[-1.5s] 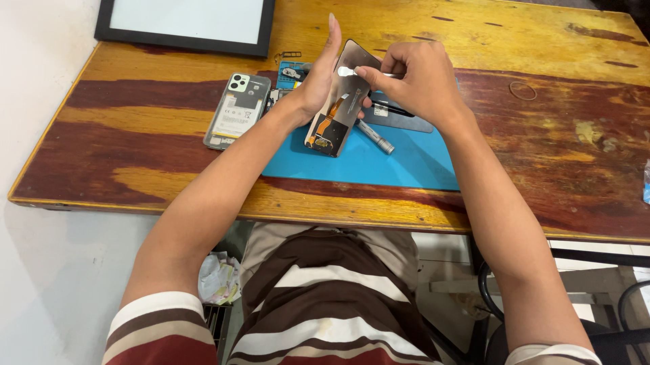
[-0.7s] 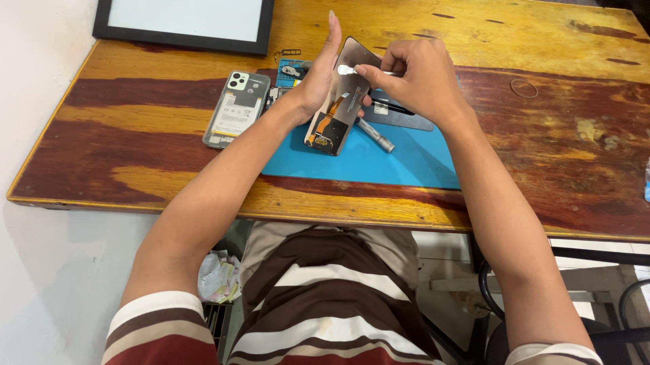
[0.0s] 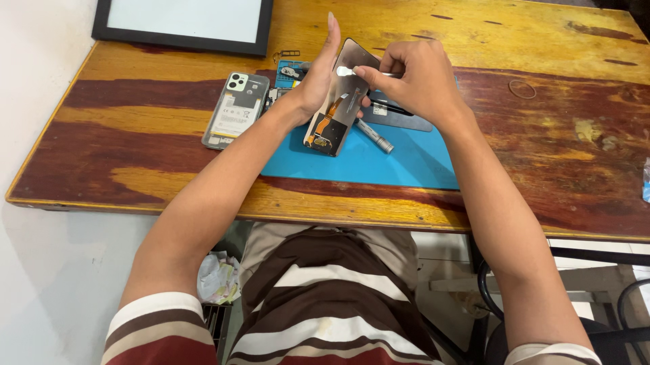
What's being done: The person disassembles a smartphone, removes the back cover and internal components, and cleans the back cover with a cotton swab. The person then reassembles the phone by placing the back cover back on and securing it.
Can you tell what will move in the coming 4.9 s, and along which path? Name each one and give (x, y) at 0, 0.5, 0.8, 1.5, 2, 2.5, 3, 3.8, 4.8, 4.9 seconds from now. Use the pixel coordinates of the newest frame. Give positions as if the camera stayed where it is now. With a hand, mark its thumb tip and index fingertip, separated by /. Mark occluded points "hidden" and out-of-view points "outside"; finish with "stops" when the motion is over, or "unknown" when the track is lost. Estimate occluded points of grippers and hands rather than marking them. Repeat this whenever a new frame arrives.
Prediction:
metal pry tool with flat blade: (380, 74) (379, 73) (380, 74) (379, 74) (380, 74) (390, 60) (376, 70) stops
right hand: (360, 74)/(389, 79) (360, 74)/(390, 79) (359, 75)/(390, 80) (358, 75)/(389, 80) (360, 74)/(390, 80) (371, 58)/(394, 62) (364, 70)/(387, 72) stops

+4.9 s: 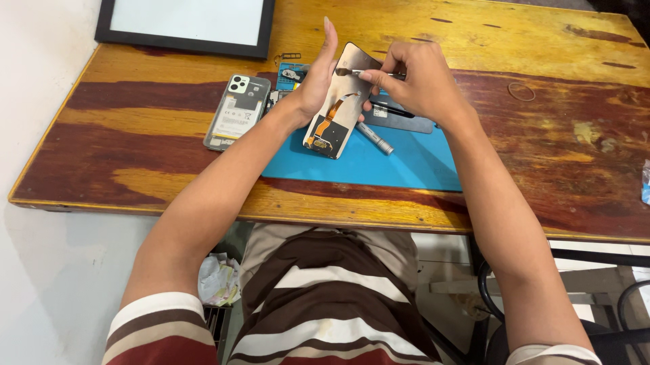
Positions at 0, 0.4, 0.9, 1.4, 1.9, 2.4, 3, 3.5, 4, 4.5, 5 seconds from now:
metal pry tool with flat blade: (378, 74) (379, 73) (395, 63) (394, 65) (394, 65) (386, 62) (387, 65) (392, 57) (389, 60) (394, 64) (396, 64)
right hand: (364, 74)/(387, 77) (365, 75)/(388, 78) (377, 62)/(406, 66) (376, 65)/(405, 68) (376, 65)/(404, 68) (369, 64)/(397, 67) (370, 62)/(400, 69) (375, 54)/(403, 65) (373, 57)/(403, 67) (375, 62)/(409, 69) (375, 63)/(412, 71)

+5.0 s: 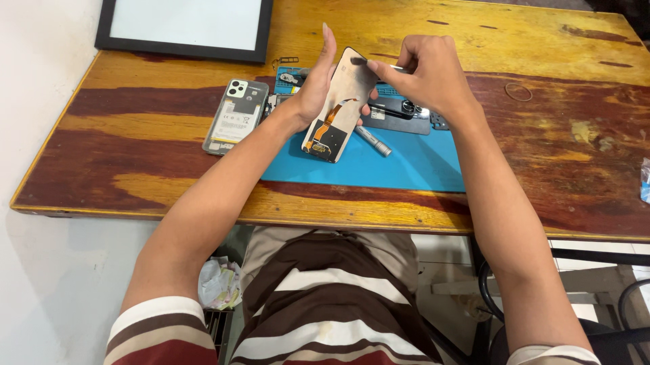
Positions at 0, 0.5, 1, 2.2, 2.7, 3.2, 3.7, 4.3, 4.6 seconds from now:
left hand: (321, 26)/(379, 77) (321, 29)/(380, 75) (344, 43)/(374, 74) (327, 37)/(376, 76) stops
right hand: (373, 66)/(409, 73) (377, 70)/(413, 78) (407, 47)/(440, 72) (409, 47)/(437, 72) (409, 48)/(435, 71) stops

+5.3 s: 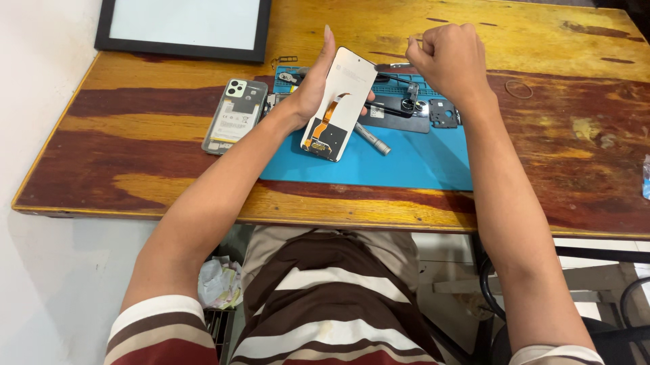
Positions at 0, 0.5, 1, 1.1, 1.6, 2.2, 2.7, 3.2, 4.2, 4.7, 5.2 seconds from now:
phone display panel with orange flex cable: (338, 103) (339, 104) (339, 104) (338, 104) (339, 104) (339, 104) (340, 104) (340, 103) (306, 47) (323, 53) (293, 51)
metal pry tool with flat blade: (403, 65) (398, 71) (393, 74) (392, 75) (385, 81) (400, 76) (392, 76) (395, 81) (361, 94) (369, 61) (414, 58)
left hand: (324, 35)/(376, 72) (325, 36)/(378, 72) (324, 36)/(378, 72) (323, 36)/(378, 71) (322, 35)/(379, 69) (323, 35)/(377, 72) (322, 35)/(379, 72) (323, 36)/(376, 67) outside/(333, 7) outside/(330, 4) outside/(300, 5)
right hand: (413, 42)/(433, 65) (407, 46)/(428, 68) (404, 50)/(423, 70) (404, 53)/(423, 70) (394, 63)/(415, 75) (411, 58)/(430, 70) (404, 59)/(421, 72) (410, 58)/(427, 69) (346, 123)/(372, 103) (351, 68)/(365, 92) (406, 67)/(426, 66)

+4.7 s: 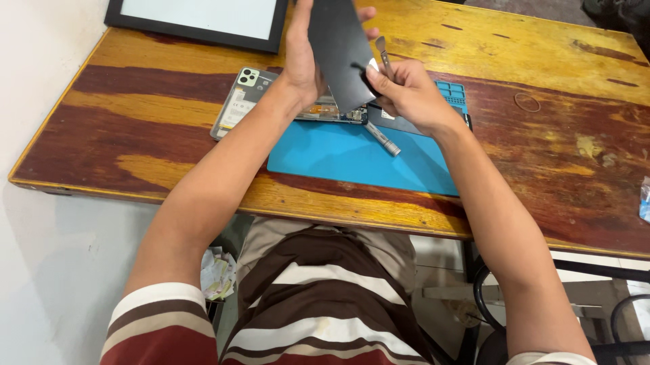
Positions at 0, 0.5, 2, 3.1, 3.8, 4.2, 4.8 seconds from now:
phone display panel with orange flex cable: (342, 53) (310, 49) (288, 36) (329, 55) (335, 57) (345, 64) (350, 71)
metal pry tool with flat blade: (387, 65) (426, 67) (413, 63) (403, 81) (430, 57) (433, 47) (448, 36)
black cleaning brush: hidden (411, 80) (406, 85) (368, 108) (387, 69) (393, 48) (403, 34)
left hand: outside/(354, 6) outside/(321, 4) outside outside/(351, 11) outside outside/(377, 7) outside/(384, 15)
right hand: (369, 71)/(379, 95) (418, 75)/(438, 76) (412, 71)/(415, 68) (384, 98)/(393, 94) (409, 64)/(424, 71) (412, 51)/(431, 73) (420, 39)/(442, 67)

